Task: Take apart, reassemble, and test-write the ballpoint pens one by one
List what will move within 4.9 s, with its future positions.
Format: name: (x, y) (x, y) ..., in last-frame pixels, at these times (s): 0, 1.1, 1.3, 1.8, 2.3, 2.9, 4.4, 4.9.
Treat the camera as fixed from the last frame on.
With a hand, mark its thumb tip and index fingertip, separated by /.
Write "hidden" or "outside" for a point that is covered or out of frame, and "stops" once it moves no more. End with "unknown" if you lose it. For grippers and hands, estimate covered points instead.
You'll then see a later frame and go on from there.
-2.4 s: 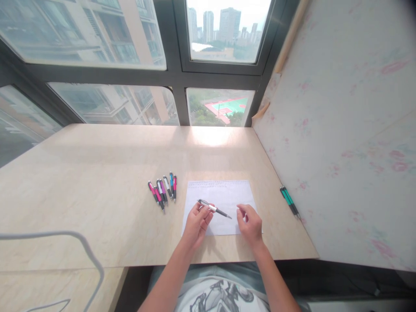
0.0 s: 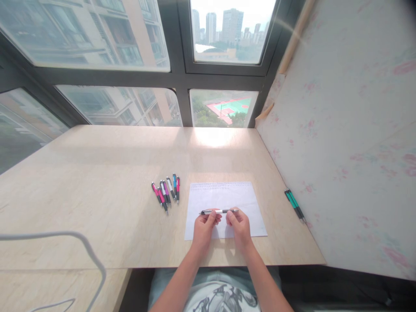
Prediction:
right hand: (229, 211)/(230, 222) (230, 210)/(230, 215) (228, 212)/(230, 213) (229, 211)/(231, 214) (230, 211)/(230, 215) (227, 214)/(230, 207) stops

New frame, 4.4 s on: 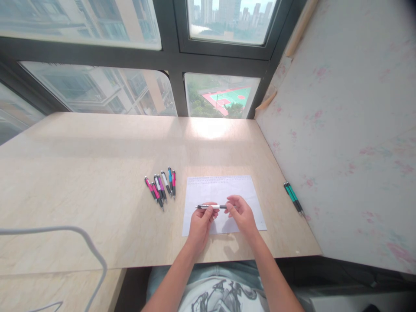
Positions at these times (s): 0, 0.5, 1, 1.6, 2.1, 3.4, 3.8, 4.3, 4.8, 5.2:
black pen grip section: (226, 207) (228, 206) (227, 206) (228, 208) (228, 206) (245, 201) (240, 195) stops
left hand: (213, 206)/(216, 205) (213, 207)/(216, 205) (214, 208)/(216, 205) (216, 208)/(218, 206) (215, 208)/(217, 205) (204, 207)/(206, 204) stops
right hand: (227, 205)/(227, 202) (228, 209)/(227, 201) (230, 204)/(228, 204) (231, 201)/(229, 210) (232, 202)/(229, 205) (253, 204)/(254, 199) (242, 198)/(243, 197) stops

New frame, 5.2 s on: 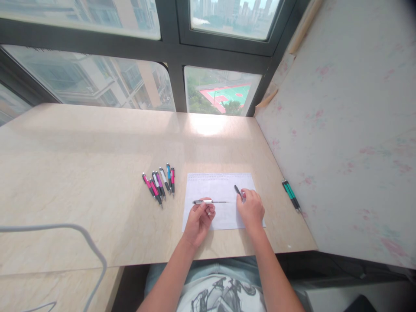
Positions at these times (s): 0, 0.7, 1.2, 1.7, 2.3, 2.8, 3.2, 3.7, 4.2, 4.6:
right hand: (241, 196)/(241, 192) (240, 196)/(241, 192) (242, 196)/(241, 193) (241, 197)/(241, 192) (239, 197)/(240, 192) (238, 197)/(239, 192) (238, 195)/(238, 190) (237, 194)/(236, 188) (232, 201)/(227, 198) (230, 212)/(226, 213)

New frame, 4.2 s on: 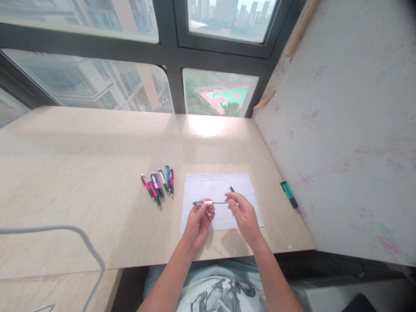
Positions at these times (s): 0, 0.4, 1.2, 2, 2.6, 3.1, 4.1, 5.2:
thin ink refill: (220, 203) (220, 207) (218, 205) (219, 206) (217, 205) (222, 208) (225, 197) (227, 192)
right hand: (231, 202)/(226, 198) (228, 213)/(225, 214) (235, 204)/(232, 203) (231, 193)/(227, 193) (233, 194)/(228, 191) (232, 211)/(227, 213) (233, 202)/(231, 197) (229, 199)/(230, 203)

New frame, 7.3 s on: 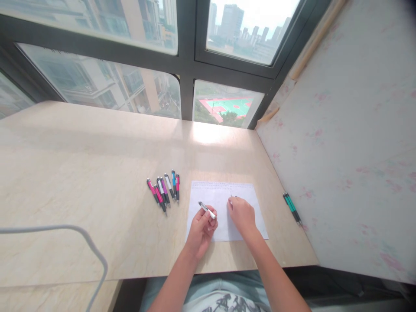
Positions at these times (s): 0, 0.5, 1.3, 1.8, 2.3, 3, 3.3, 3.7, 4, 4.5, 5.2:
white pen barrel with black clip: (207, 211) (209, 210) (219, 214) (222, 218) (222, 220) (220, 219) (227, 208) (225, 199) stops
left hand: (211, 213)/(212, 211) (213, 214)/(215, 212) (223, 218)/(212, 201) (223, 220)/(217, 205) (220, 219)/(219, 206) (219, 216)/(216, 209) (212, 216)/(209, 205) (212, 215)/(212, 209) stops
right hand: (231, 203)/(230, 205) (229, 213)/(225, 214) (227, 223)/(223, 234) (228, 222)/(224, 228) (226, 231)/(224, 233) (223, 233)/(225, 239) (230, 221)/(231, 228) (228, 209)/(229, 215) stops

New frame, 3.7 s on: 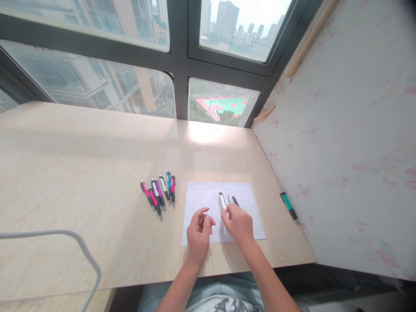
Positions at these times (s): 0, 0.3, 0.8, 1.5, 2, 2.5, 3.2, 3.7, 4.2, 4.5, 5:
left hand: (209, 219)/(209, 212) (209, 218)/(209, 212) (210, 217)/(210, 212) (208, 217)/(208, 212) (209, 216)/(211, 216) (216, 226)/(217, 231) stops
right hand: (226, 211)/(227, 217) (224, 211)/(226, 216) (223, 211)/(226, 216) (223, 210)/(227, 214) (237, 213)/(239, 222) (251, 221)/(249, 224) (248, 220)/(247, 229) stops

